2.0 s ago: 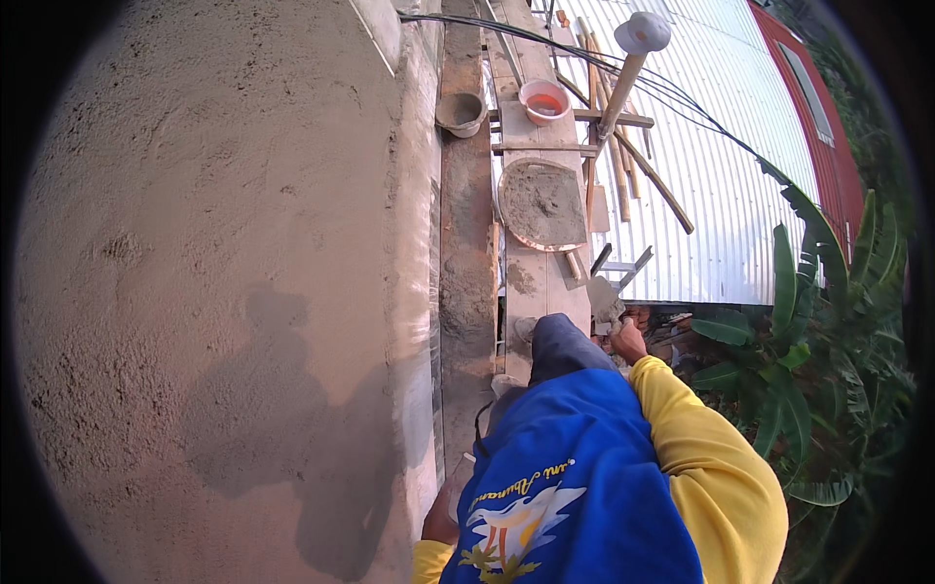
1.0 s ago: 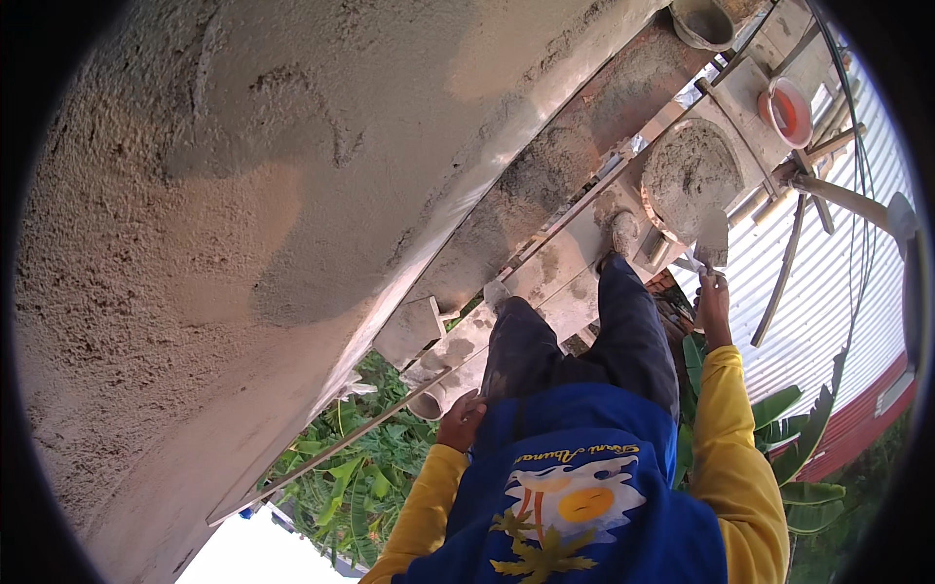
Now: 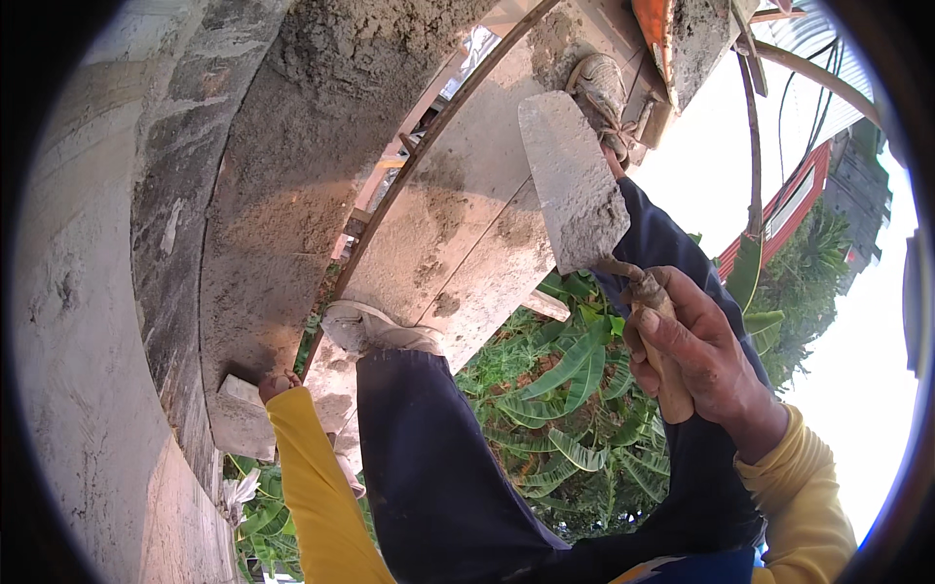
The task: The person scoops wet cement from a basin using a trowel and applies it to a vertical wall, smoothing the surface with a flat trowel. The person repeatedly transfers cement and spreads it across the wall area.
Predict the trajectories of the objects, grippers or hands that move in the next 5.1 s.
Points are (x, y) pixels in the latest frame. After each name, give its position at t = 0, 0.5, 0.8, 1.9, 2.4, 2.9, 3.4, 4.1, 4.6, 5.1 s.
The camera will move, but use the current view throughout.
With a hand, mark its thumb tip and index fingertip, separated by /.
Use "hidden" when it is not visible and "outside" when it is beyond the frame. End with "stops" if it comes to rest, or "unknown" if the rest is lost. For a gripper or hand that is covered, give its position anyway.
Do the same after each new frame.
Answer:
steel trowel with wooden handle: (592, 219) (719, 67) (707, 80) (678, 7) (611, 14) (635, 8) (600, 5) (712, 44) outside hidden
square plastering hawk (mortar board): (245, 418) (263, 342) (410, 159) (503, 8) outside (539, 3) outside outside (544, 25) hidden
left hand: (266, 376)/(271, 374) (325, 413)/(326, 409) (445, 300)/(424, 290) (488, 93)/(520, 77) (545, 57)/(513, 43) (539, 74)/(505, 56) (537, 44)/(508, 32) (544, 39)/(530, 20) (523, 101)/(503, 69) (777, 110)/(738, 47)
right hand: (650, 304)/(629, 306) (737, 135)/(718, 130) (710, 90)/(702, 102) (703, 53)/(702, 51) (642, 26)/(629, 41) (665, 45)/(657, 54) (635, 8)/(618, 22) (720, 79)/(709, 83) (656, 16)/(635, 27) unknown

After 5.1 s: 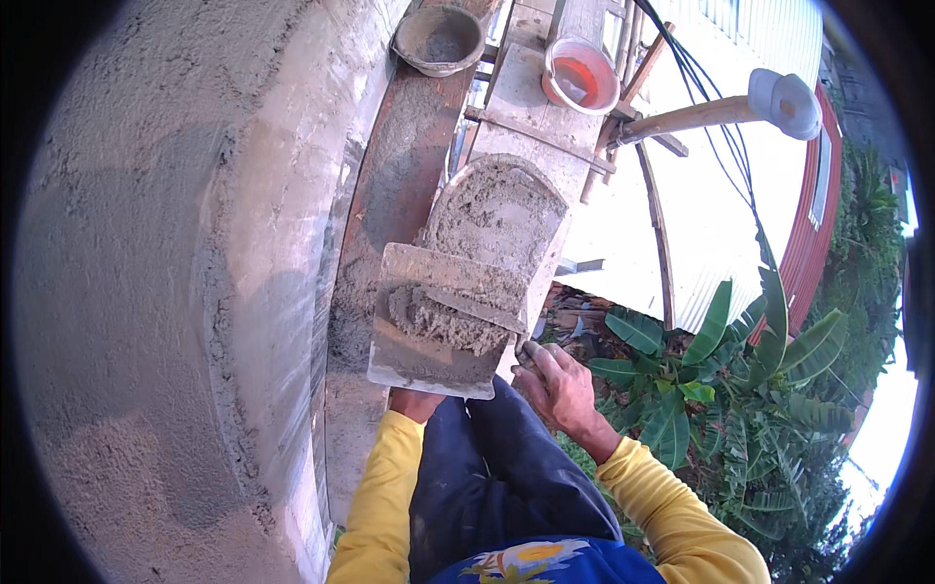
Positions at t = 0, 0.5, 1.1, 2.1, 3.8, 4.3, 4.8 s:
steel trowel with wooden handle: (482, 314) (549, 399) (477, 541) (241, 545) (370, 553) (324, 518) (123, 478)
square plastering hawk (mortar board): (443, 320) (413, 391) (343, 480) (317, 531) (315, 533) (312, 508) (303, 486)
left hand: (450, 385)/(442, 357) (446, 455)/(433, 426) (401, 531)/(389, 509) (398, 552)/(375, 536) (407, 559)/(399, 547) (407, 534)/(388, 519) (400, 508)/(394, 499)
right hand: (525, 377)/(533, 348) (577, 480)/(603, 439) (544, 561)/(562, 539) (279, 558)/(231, 530) (416, 564)/(371, 550) (372, 523)/(333, 499) (122, 502)/(90, 394)

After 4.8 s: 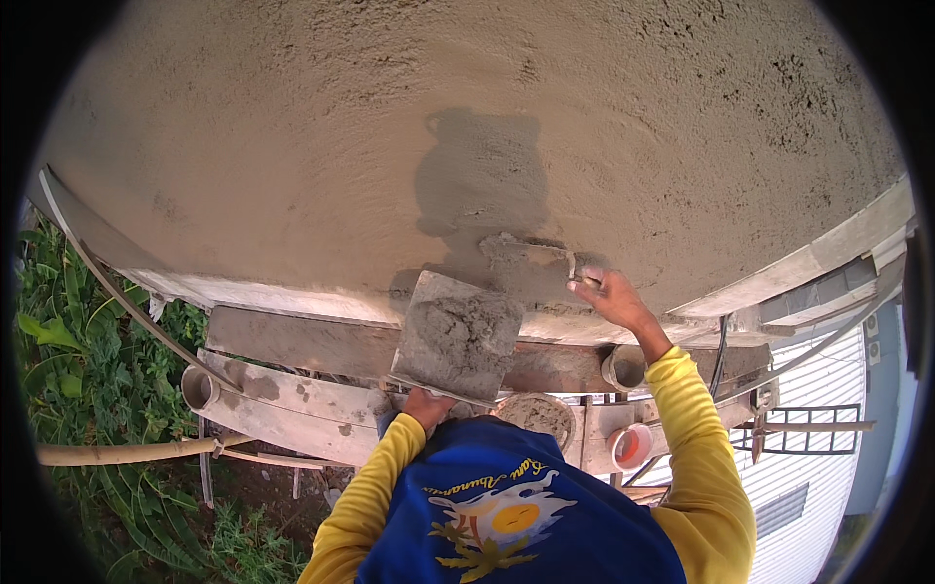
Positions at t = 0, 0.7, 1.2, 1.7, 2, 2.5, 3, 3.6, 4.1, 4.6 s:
steel trowel with wooden handle: (538, 255) (579, 185) (517, 319) (515, 229) (560, 194) (586, 131) (538, 278) (585, 268) (475, 317) (482, 137)
square plastering hawk (mortar board): (456, 337) (462, 339) (451, 331) (447, 340) (438, 346) (431, 348) (419, 356) (420, 349) (418, 309) (404, 258)
left hand: (451, 399)/(447, 394) (456, 404)/(450, 386) (454, 395)/(443, 370) (449, 403)/(438, 382) (441, 406)/(433, 388) (434, 408)/(425, 388) (432, 411)/(416, 390) (428, 407)/(416, 386) (423, 392)/(416, 370) (400, 357)/(397, 332)
right hand: (574, 287)/(585, 273) (596, 251)/(597, 254) (549, 344)/(558, 327) (565, 260)/(570, 258) (590, 251)/(591, 241) (619, 204)/(598, 215) (568, 294)/(573, 286) (599, 306)/(601, 300) (521, 349)/(529, 331) (523, 214)/(547, 194)

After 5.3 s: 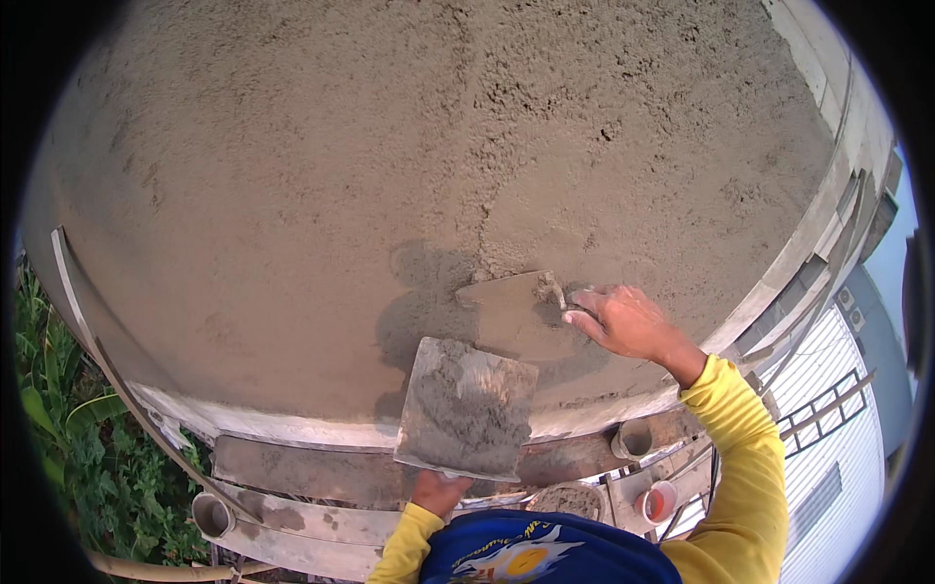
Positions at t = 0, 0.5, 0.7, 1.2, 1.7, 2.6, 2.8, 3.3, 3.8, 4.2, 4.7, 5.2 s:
steel trowel with wooden handle: (514, 296) (653, 96) (556, 325) (530, 393) (571, 210) (558, 225) (534, 363) (520, 465) (550, 349) (626, 202) (630, 141) (539, 457)
square plastering hawk (mortar board): (466, 409) (464, 406) (462, 405) (458, 398) (458, 404) (459, 411) (444, 411) (448, 409) (476, 405) (467, 414) (465, 415) (458, 407)
left hand: (472, 476)/(461, 454) (471, 480)/(458, 453) (470, 481)/(454, 451) (469, 479)/(457, 455) (467, 478)/(456, 456) (459, 479)/(450, 457) (449, 481)/(440, 458) (450, 483)/(444, 456) (464, 483)/(461, 464) (463, 491)/(461, 476) (459, 487)/(455, 477) (469, 485)/(465, 476)
right hand: (577, 307)/(584, 290) (682, 168)/(673, 185) (613, 346)/(620, 330) (566, 415)/(574, 402) (607, 286)/(607, 278) (604, 271)/(596, 284) (571, 383)/(573, 378) (557, 483)/(566, 467) (581, 392)/(597, 373) (654, 277)/(646, 272) (677, 213)/(672, 217) (582, 463)/(589, 448)

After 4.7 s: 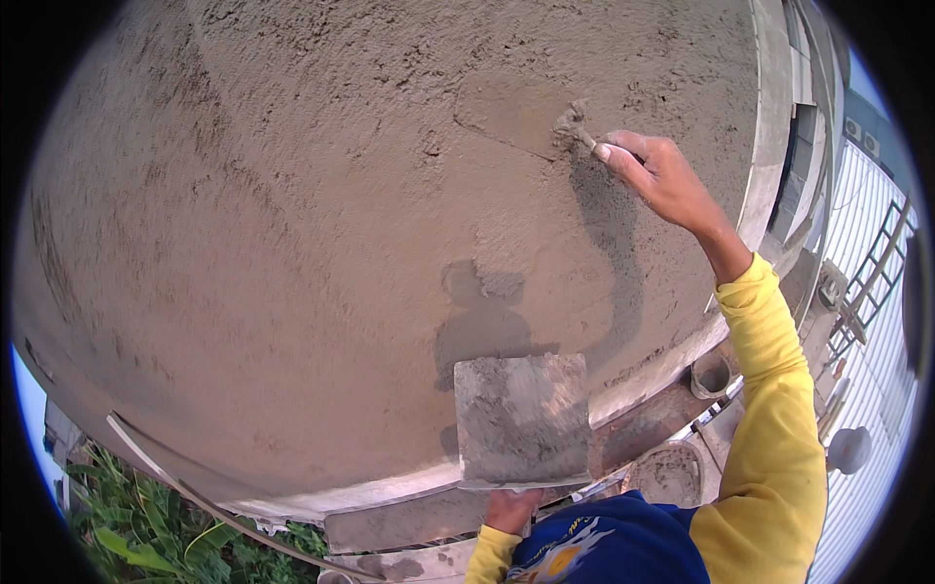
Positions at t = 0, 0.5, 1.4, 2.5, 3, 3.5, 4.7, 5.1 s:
steel trowel with wooden handle: (526, 120) (592, 438) (493, 146) (534, 192) (634, 389) (628, 443) (668, 349) (642, 370)
square plastering hawk (mortar board): (523, 420) (510, 417) (512, 407) (516, 421) (542, 437) (615, 422) (496, 482) (496, 478)
left hand: (538, 488)/(533, 479) (540, 484)/(537, 476) (537, 479)/(533, 471) (531, 486)/(528, 483) (546, 496)/(544, 491) (598, 474)/(600, 460) (478, 519)/(474, 518) (474, 518)/(468, 518)
right hand: (603, 161)/(609, 163) (635, 430)/(637, 413) (574, 167)/(582, 164) (587, 237)/(594, 249) (658, 425)/(662, 433) (645, 458)/(647, 465) (637, 376)/(648, 384) (625, 387)/(622, 393)

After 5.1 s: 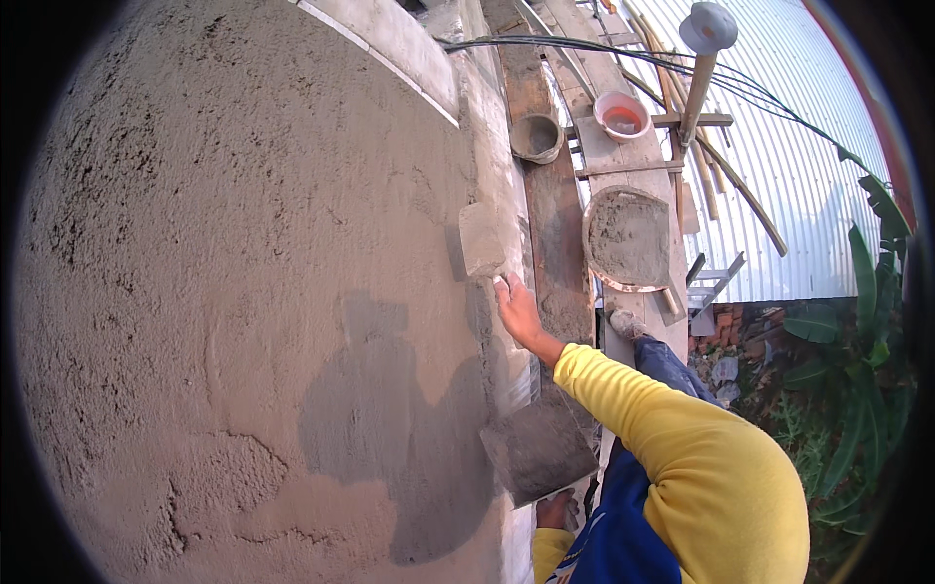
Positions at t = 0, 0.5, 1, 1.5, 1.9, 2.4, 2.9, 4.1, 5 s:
steel trowel with wooden handle: (484, 248) (472, 297) (574, 318) (517, 286) (566, 162) (421, 294) (442, 249) (404, 222) (645, 212)
square plastering hawk (mortar board): (538, 451) (541, 427) (551, 353) (561, 365) (550, 428) (559, 459) (562, 460) (576, 432) (580, 351)
left hand: (572, 490)/(570, 494) (574, 461)/(572, 461) (570, 407)/(559, 402) (575, 414)/(566, 419) (572, 468)/(571, 470) (581, 494)/(580, 501) (585, 496)/(584, 500) (602, 474)/(604, 475) (605, 384)/(601, 385)
right hand: (494, 282)/(500, 283) (487, 307)/(489, 322) (610, 326)/(622, 322) (553, 300)/(561, 305) (557, 201)/(566, 207) (453, 325)/(464, 303) (466, 272)/(463, 291) (415, 246)/(418, 271) (667, 221)/(668, 217)

